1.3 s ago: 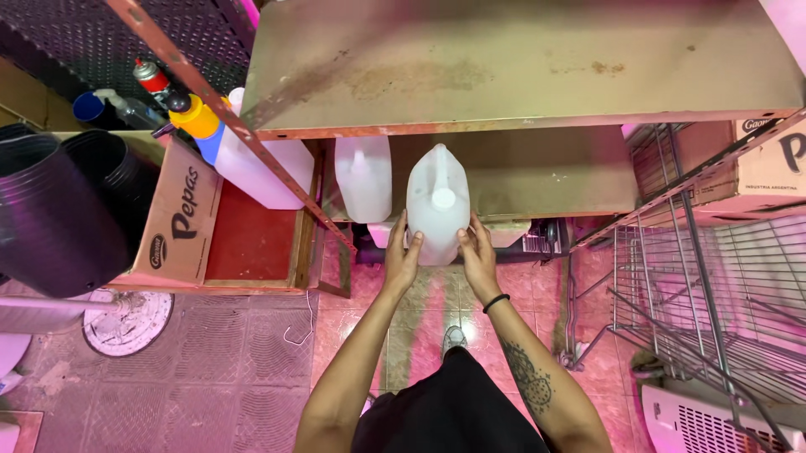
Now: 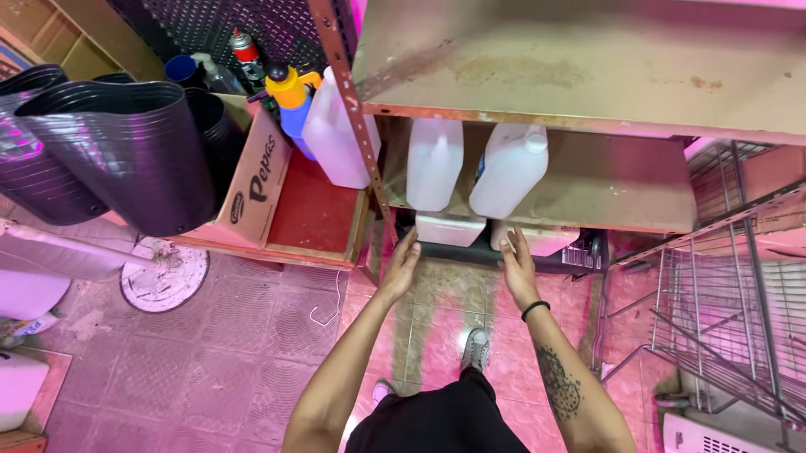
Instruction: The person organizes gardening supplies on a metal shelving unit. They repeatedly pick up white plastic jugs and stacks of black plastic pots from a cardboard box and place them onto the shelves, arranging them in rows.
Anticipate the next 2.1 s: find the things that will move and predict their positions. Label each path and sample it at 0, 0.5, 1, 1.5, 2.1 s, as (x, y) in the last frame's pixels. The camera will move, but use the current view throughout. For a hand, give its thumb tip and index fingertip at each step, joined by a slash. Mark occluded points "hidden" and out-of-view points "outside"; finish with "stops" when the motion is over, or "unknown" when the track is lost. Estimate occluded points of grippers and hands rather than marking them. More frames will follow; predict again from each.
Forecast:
left hand: (417, 247)/(415, 229) (326, 280)/(328, 263) (303, 237)/(302, 222) (308, 159)/(304, 149) (310, 147)/(315, 139)
right hand: (504, 241)/(516, 230) (408, 287)/(414, 260) (358, 234)/(371, 214) (329, 164)/(357, 156) (339, 161)/(365, 149)

